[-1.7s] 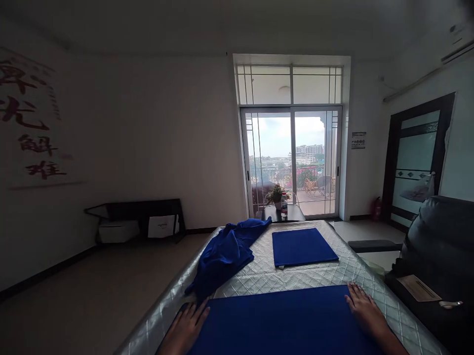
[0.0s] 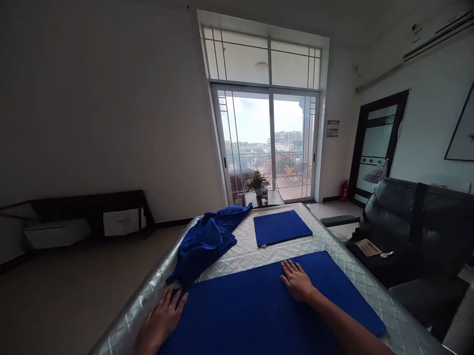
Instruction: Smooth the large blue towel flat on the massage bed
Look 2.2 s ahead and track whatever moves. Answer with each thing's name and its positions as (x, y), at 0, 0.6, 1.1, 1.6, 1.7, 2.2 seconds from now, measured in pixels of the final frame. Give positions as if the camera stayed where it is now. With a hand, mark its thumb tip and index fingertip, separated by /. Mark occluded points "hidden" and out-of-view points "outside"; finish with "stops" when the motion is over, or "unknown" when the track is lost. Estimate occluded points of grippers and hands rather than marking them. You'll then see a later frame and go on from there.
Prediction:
left hand: (173, 309)/(185, 296) (173, 312)/(187, 295) (236, 281)/(233, 271) (234, 286)/(233, 273) (219, 288)/(218, 276) (196, 295)/(193, 283)
right hand: (283, 276)/(282, 263) (317, 263)/(316, 253) stops

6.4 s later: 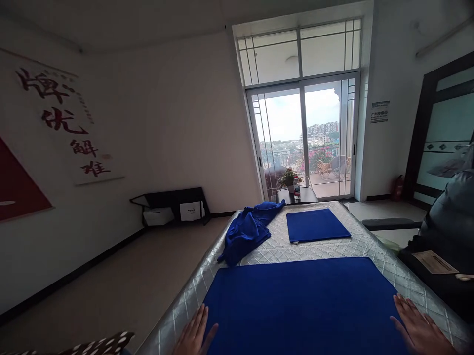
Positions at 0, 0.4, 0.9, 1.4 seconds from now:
left hand: (213, 337)/(221, 314) (293, 285)/(292, 270) (295, 277)/(291, 266) (230, 279)/(230, 269)
right hand: (393, 318)/(385, 296) (296, 284)/(293, 269) (292, 280)/(291, 266) (368, 271)/(368, 259)

